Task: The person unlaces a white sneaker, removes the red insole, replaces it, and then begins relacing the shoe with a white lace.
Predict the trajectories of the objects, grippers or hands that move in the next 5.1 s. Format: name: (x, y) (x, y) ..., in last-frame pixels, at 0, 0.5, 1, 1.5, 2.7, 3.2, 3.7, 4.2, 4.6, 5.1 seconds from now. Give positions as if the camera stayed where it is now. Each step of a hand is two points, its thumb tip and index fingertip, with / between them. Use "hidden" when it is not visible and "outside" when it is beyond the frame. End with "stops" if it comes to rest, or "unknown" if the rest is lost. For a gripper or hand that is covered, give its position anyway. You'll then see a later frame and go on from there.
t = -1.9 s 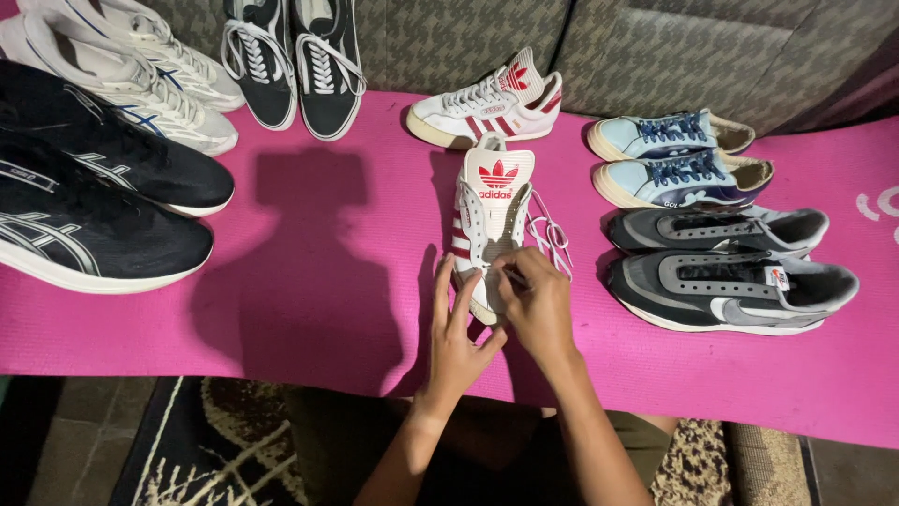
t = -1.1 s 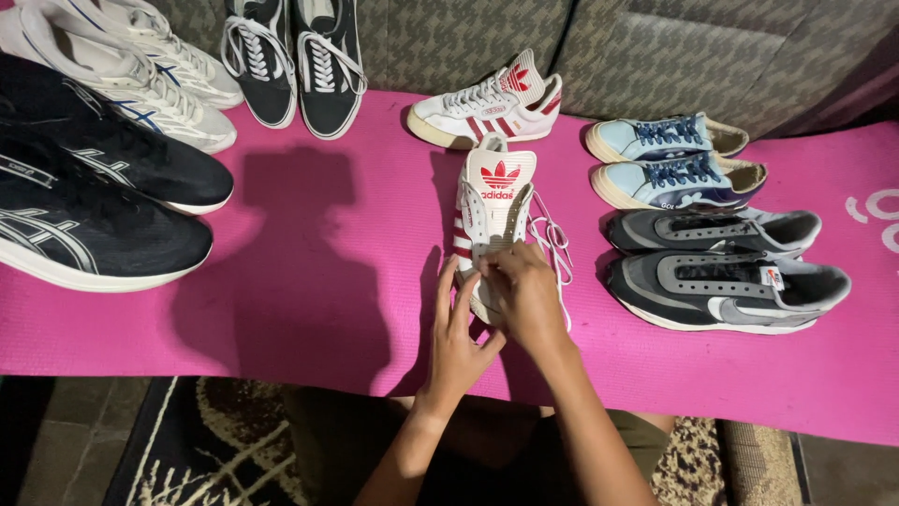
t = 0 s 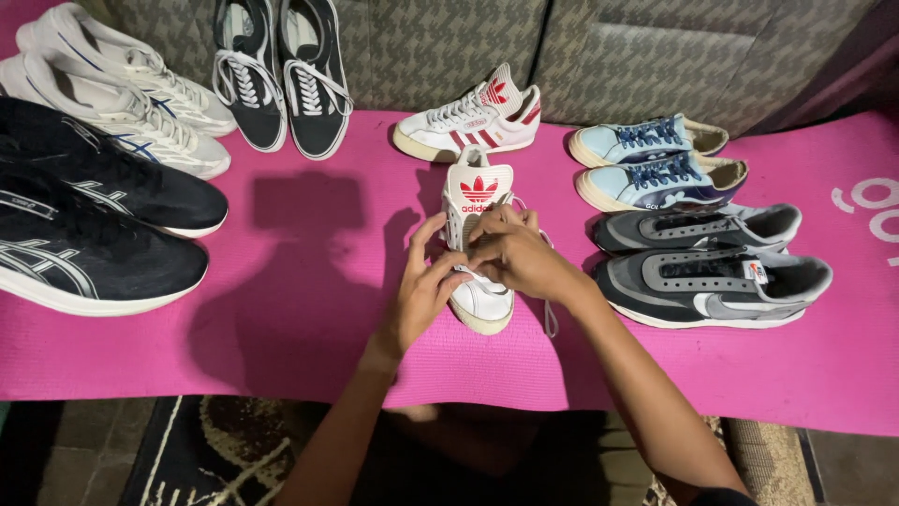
white shoelace: (528, 256) (527, 258) (523, 255) (525, 256) (506, 267) (510, 269) (517, 271) (508, 267) (502, 269) (519, 260)
left hand: (473, 275)/(467, 261) (472, 272)/(455, 235) (472, 279)/(462, 241) (468, 278)/(464, 245) (469, 269)/(471, 262) (484, 277)/(484, 272) (479, 273)/(481, 266) (484, 270)/(486, 275) (444, 273)/(443, 289) (515, 262)/(515, 271)
right hand: (479, 275)/(471, 270) (485, 264)/(478, 249) (440, 124)/(444, 122) (485, 185)/(479, 176) (508, 284)/(497, 270) (507, 278)/(504, 284) (542, 280)/(540, 286) (514, 273)/(516, 282) (542, 266)/(542, 279) (524, 257)/(530, 265)

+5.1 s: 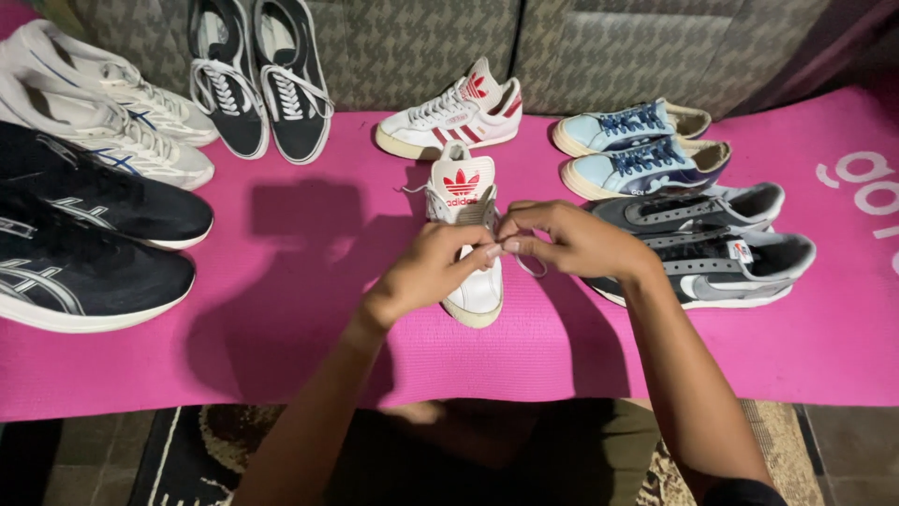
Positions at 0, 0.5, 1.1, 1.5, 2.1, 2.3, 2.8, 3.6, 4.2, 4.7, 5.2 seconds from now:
white shoelace: (500, 252) (460, 249) (466, 254) (456, 242) (422, 268) (409, 268) (414, 263) (400, 279) (404, 289) (374, 285) (372, 285)
left hand: (496, 254)/(497, 263) (351, 257)/(358, 269) (437, 254)/(445, 253) (412, 239)/(404, 249) (406, 247)/(400, 229) (475, 255)/(470, 257) (319, 266)/(315, 270) (285, 270)/(293, 271) (361, 272)/(356, 265) (473, 253)/(473, 266) (479, 258)/(485, 259)
right hand: (503, 249)/(510, 255) (537, 235)/(535, 253) (497, 250)/(499, 261) (521, 241)/(525, 259) (490, 255)/(499, 266) (478, 257)/(491, 269) (544, 259)/(545, 272) (560, 294)/(545, 291) (503, 273)/(496, 276) (499, 271)/(492, 272) (497, 267)/(494, 268)

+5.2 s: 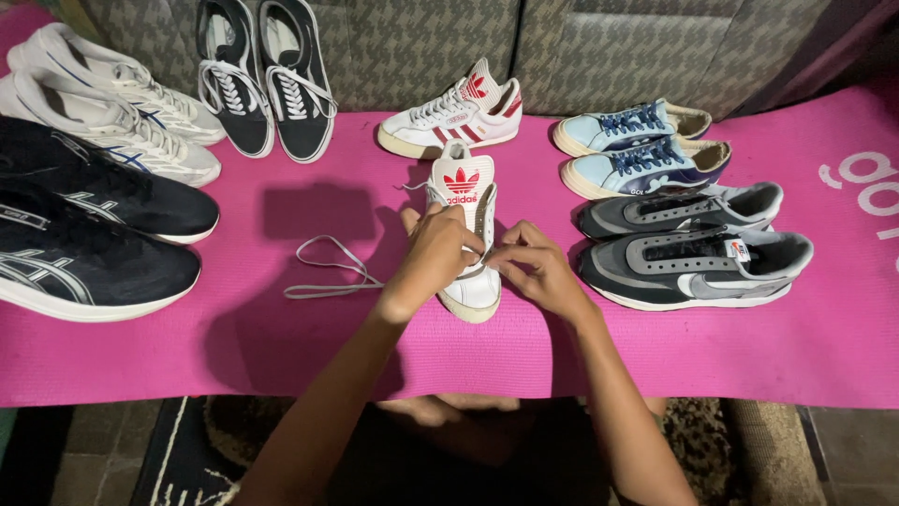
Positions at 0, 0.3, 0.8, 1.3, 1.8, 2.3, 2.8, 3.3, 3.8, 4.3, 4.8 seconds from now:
white shoelace: (371, 281) (366, 281) (369, 279) (387, 277) (377, 277) (383, 289) (384, 288) (378, 283) (397, 264) (391, 244) (398, 243)
left hand: (476, 256)/(482, 257) (477, 258)/(477, 257) (478, 243)/(468, 232) (459, 177)/(448, 177) (495, 315)/(514, 303) (495, 321)/(509, 314) (469, 315)/(488, 290) (426, 302)/(429, 287) (398, 277)/(398, 274) (395, 150)/(406, 136) (410, 176)/(429, 171)
right hand: (492, 264)/(489, 265) (491, 266)/(487, 263) (494, 241)/(488, 232) (476, 230)/(471, 202) (466, 187)/(469, 200) (501, 152)/(501, 165) (516, 179)/(508, 181) (515, 180)/(512, 175) (514, 181)/(511, 177) (518, 195)/(513, 174) (507, 192)/(508, 161)

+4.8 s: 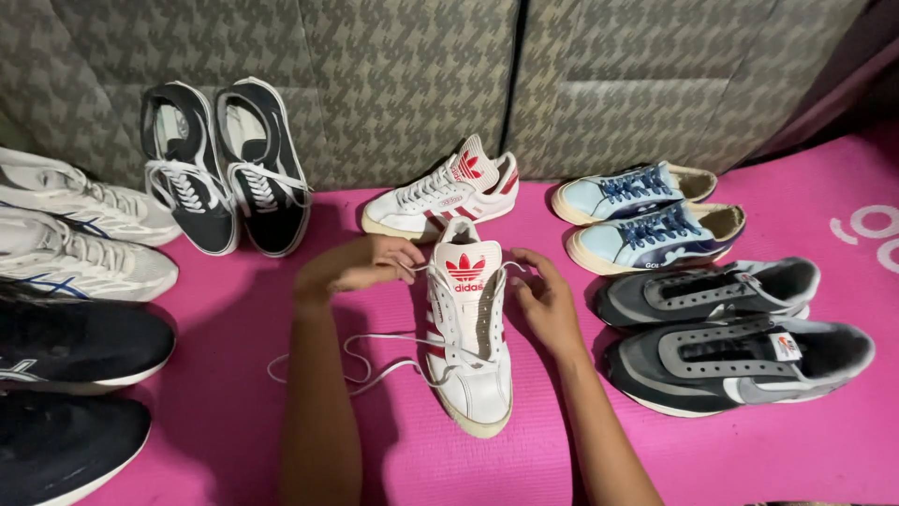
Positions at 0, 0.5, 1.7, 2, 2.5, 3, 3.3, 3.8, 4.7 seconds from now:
white shoelace: (393, 353) (387, 347) (448, 320) (440, 321) (440, 320) (443, 319) (441, 318) (445, 324) (446, 327)
left hand: (401, 272)/(422, 262) (415, 234)/(421, 224) (474, 212)/(468, 192) (463, 212)/(464, 200) (462, 213)/(471, 202) (474, 213)/(478, 198) (469, 216)/(461, 185) (459, 209)/(445, 186) (474, 216)/(451, 182)
right hand: (513, 284)/(512, 250) (530, 251)/(526, 239) (482, 221)/(485, 187) (479, 217)/(479, 198) (477, 216)/(478, 197) (481, 212)/(483, 187) (479, 217)/(476, 198) (464, 210)/(464, 191) (468, 201)/(468, 198)

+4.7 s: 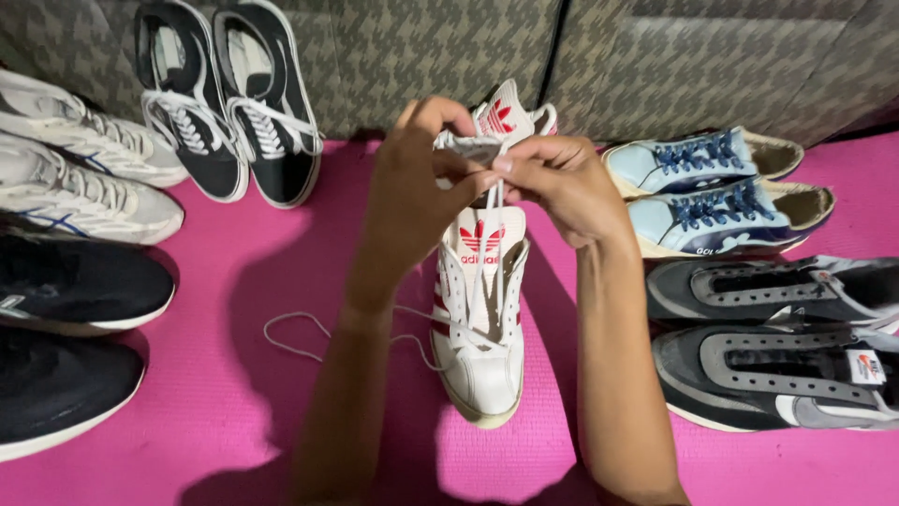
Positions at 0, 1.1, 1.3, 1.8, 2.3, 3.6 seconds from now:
white Adidas sneaker with red stripes: (479, 308) (479, 308) (479, 308) (479, 308) (472, 297) (454, 299)
white shoelace: (457, 315) (450, 345) (488, 315) (478, 329) (450, 327) (486, 216)
left hand: (500, 186)/(474, 141) (507, 415)/(511, 399) (498, 312)/(463, 233) (500, 259)/(505, 270) (511, 414)/(519, 397) (414, 355)/(413, 347)
right hand: (495, 166)/(496, 163) (600, 65)/(609, 78) (556, 83)/(558, 99) (483, 248)/(484, 245) (470, 225)/(465, 233) (521, 61)/(556, 101)

